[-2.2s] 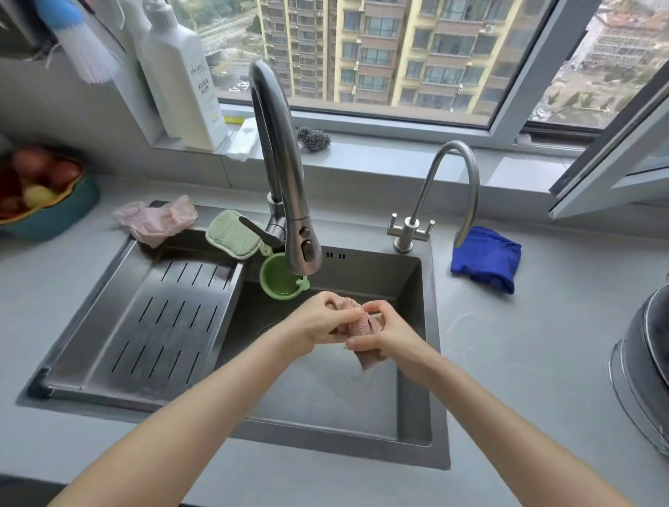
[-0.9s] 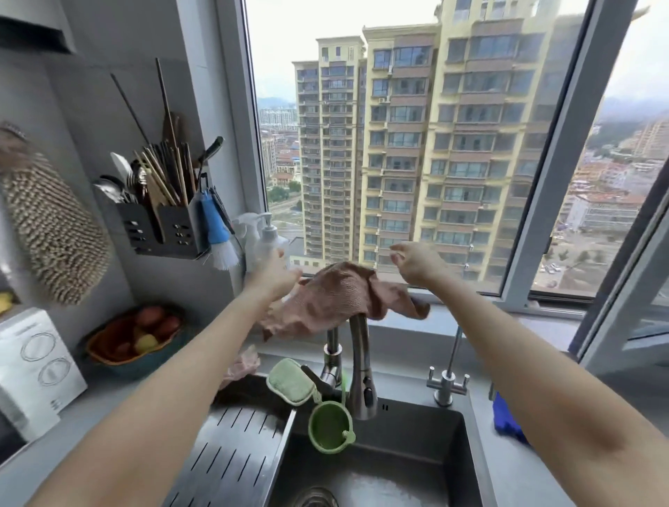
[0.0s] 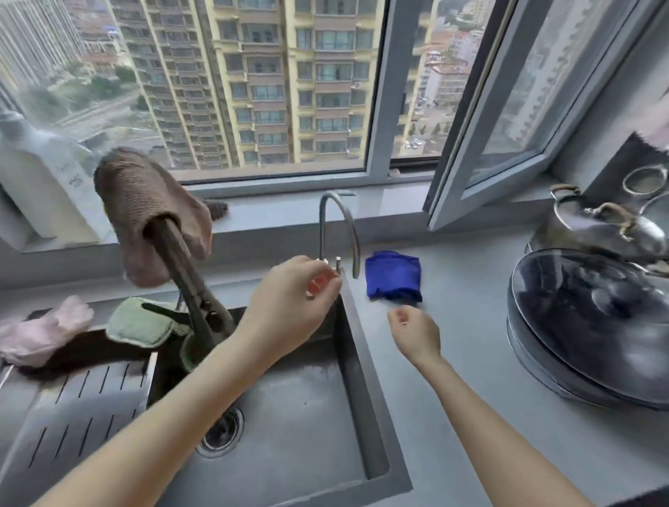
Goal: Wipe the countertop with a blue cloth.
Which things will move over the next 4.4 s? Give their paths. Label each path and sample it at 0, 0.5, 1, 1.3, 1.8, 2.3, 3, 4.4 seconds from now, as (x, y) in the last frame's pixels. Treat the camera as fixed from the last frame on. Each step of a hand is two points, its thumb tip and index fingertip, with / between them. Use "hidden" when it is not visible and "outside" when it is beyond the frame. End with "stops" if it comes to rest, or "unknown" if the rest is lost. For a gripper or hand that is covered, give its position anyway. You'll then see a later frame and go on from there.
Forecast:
blue cloth: (393, 276) (395, 258) (455, 254) (456, 263) (389, 330) (476, 443) (412, 482) (508, 405)
left hand: (338, 278)/(338, 284) (336, 307)/(340, 311) (348, 309)/(353, 313) (343, 314)/(347, 318) (314, 368)/(316, 375) (290, 404)/(295, 409) (335, 405)/(340, 407) (310, 365)/(319, 364)
right hand: (392, 315)/(390, 322) (388, 268)/(418, 266) (441, 267)/(460, 259) (427, 275)/(437, 261) (369, 323)/(374, 306) (524, 380)/(515, 386) (382, 430)/(380, 397) (492, 407)/(517, 392)

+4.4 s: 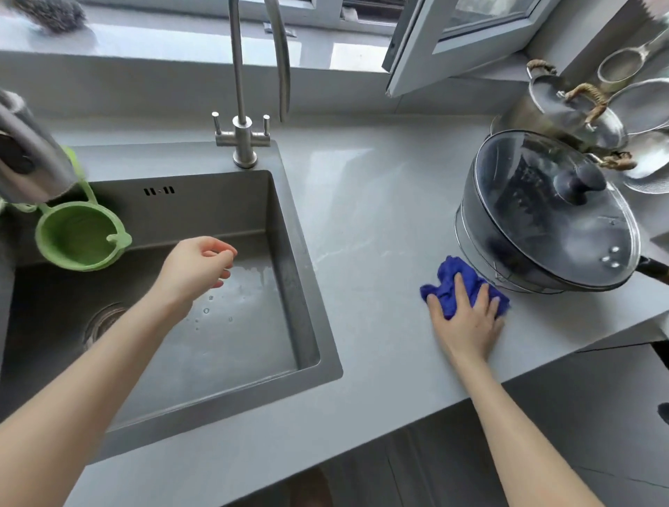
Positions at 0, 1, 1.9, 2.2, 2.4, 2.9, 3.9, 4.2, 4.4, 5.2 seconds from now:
blue cloth: (462, 287) (425, 215) (439, 276) (300, 337) (428, 341) (165, 419) (352, 153) (314, 223) (321, 235) (322, 370)
left hand: (224, 252)/(237, 251) (187, 245)/(200, 245) (159, 311)/(173, 313) (137, 320)/(155, 318) (105, 340)/(125, 340) (109, 327)/(130, 324) (168, 201)/(184, 201) (165, 200)/(180, 201) (171, 202)/(187, 201) (233, 218)/(249, 221)
right hand: (431, 296)/(456, 282) (421, 230)/(422, 211) (432, 306)/(423, 286) (323, 345)/(300, 327) (435, 358)/(423, 335) (194, 424)/(162, 399) (319, 142)/(330, 135) (289, 239)/(277, 228) (307, 242)/(288, 235) (310, 398)/(293, 359)

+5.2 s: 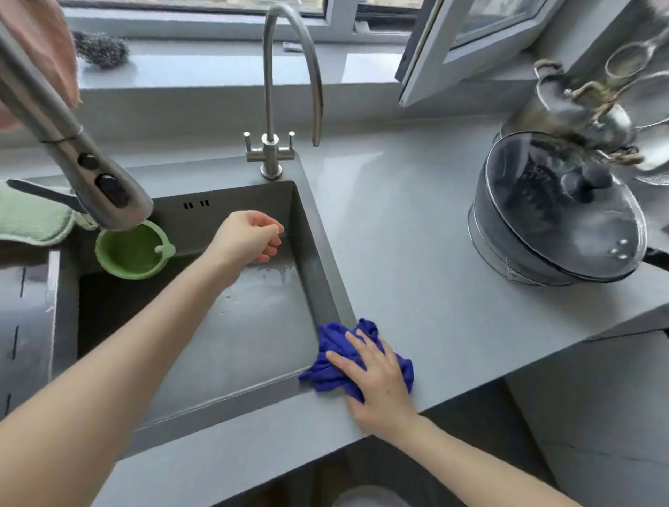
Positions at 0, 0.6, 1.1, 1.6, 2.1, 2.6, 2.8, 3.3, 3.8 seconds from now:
blue cloth: (353, 360) (380, 247) (380, 249) (394, 238) (388, 255) (387, 249) (394, 237) (387, 229) (381, 214)
left hand: (272, 228)/(286, 230) (338, 216)/(333, 214) (358, 241)/(351, 238) (378, 269)/(387, 267) (369, 219)/(375, 203) (359, 252)/(370, 246) (375, 203)/(387, 186) (362, 244)/(367, 253) (364, 210)/(351, 202)
right hand: (345, 385)/(328, 350) (404, 238)/(395, 205) (396, 240)/(402, 238) (399, 282)/(400, 273) (414, 230)/(409, 218) (410, 285)/(415, 273) (401, 219)/(413, 213) (421, 244)/(401, 238) (397, 210)/(406, 204)

